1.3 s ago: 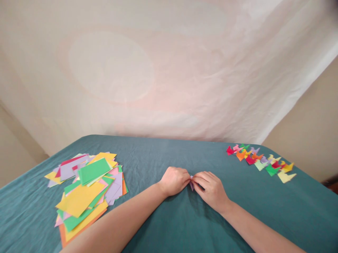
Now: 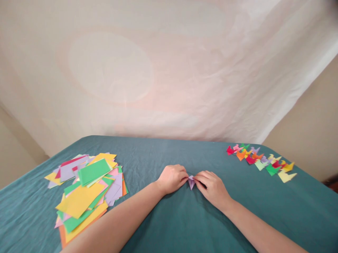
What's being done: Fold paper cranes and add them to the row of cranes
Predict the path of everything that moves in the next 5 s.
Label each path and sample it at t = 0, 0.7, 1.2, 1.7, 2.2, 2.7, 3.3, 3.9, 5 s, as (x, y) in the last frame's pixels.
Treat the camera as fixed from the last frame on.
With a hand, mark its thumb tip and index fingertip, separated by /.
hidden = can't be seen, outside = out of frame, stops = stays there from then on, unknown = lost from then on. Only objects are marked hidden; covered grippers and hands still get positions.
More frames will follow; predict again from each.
left hand: (188, 179)/(189, 179) (187, 178)/(189, 178) (188, 180)/(189, 179) (190, 181)/(186, 182) (191, 181)/(188, 181) (192, 182)/(190, 182) (192, 180)/(189, 180) (191, 181)/(187, 182) (188, 186)/(191, 185)

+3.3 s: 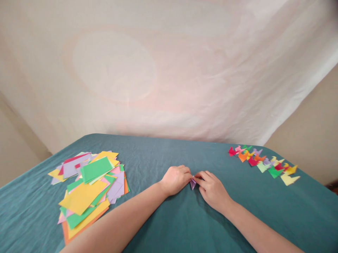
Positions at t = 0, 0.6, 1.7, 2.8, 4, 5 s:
left hand: (193, 180)/(191, 180) (193, 182)/(189, 182) (189, 186)/(193, 185) (188, 179)/(194, 181) stops
right hand: (201, 184)/(190, 180) (200, 184)/(191, 181) (199, 183)/(191, 180) (198, 186)/(192, 186) (208, 195)/(191, 190) (214, 198)/(193, 188)

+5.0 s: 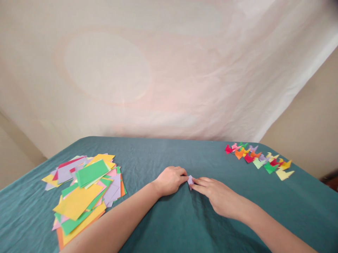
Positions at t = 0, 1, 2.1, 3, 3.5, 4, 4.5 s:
left hand: (185, 181)/(190, 180) (182, 180)/(189, 177) (187, 190)/(188, 188) (184, 196)/(191, 194) (183, 196)/(192, 194) (181, 197)/(194, 193) (181, 185)/(192, 186)
right hand: (211, 197)/(189, 187) (213, 199)/(190, 195) (212, 201)/(190, 194) (208, 184)/(191, 177) (205, 188)/(191, 182) (213, 186)/(194, 182) (200, 181)/(192, 178)

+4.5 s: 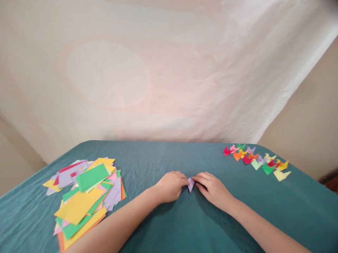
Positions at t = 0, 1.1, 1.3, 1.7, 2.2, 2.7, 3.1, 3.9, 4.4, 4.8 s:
left hand: (181, 188)/(191, 188) (184, 178)/(190, 179) (184, 178)/(190, 179) (185, 182)/(192, 178) (190, 184)/(192, 182) stops
right hand: (199, 184)/(191, 180) (196, 182)/(189, 180) (196, 182)/(189, 180) (196, 181)/(190, 180) (196, 183)/(189, 181) (195, 183)/(193, 185) (195, 182)/(196, 188) (195, 184)/(192, 183) stops

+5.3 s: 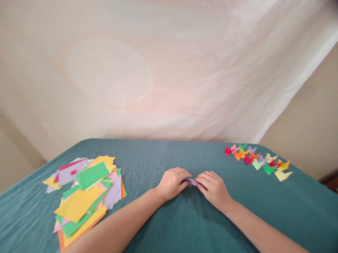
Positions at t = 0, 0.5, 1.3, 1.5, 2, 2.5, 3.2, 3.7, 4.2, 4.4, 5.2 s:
left hand: (190, 183)/(193, 178) (198, 193)/(197, 180) (185, 183)/(191, 183) (184, 184)/(190, 183) (184, 184)/(189, 185) (185, 183)/(192, 179) (189, 184)/(191, 182) (190, 180)/(190, 180) (186, 179)/(189, 176) (184, 183)/(188, 184) (180, 196)/(190, 189)

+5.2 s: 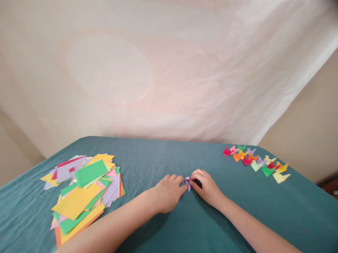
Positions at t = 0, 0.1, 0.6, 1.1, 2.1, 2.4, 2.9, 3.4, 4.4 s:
left hand: (179, 196)/(189, 189) (178, 197)/(189, 189) (177, 202)/(189, 191) (182, 199)/(187, 192) (184, 183)/(185, 183) (185, 184)/(186, 184) (184, 184)/(185, 186) (181, 183)/(184, 185) (185, 191)/(191, 190)
right hand: (191, 181)/(190, 182) (191, 181)/(190, 182) (191, 184)/(190, 182) (191, 184)/(190, 182) (198, 188)/(191, 177) (195, 181)/(192, 181) (195, 180)/(193, 184) (195, 180)/(192, 182) (193, 187)/(194, 187)

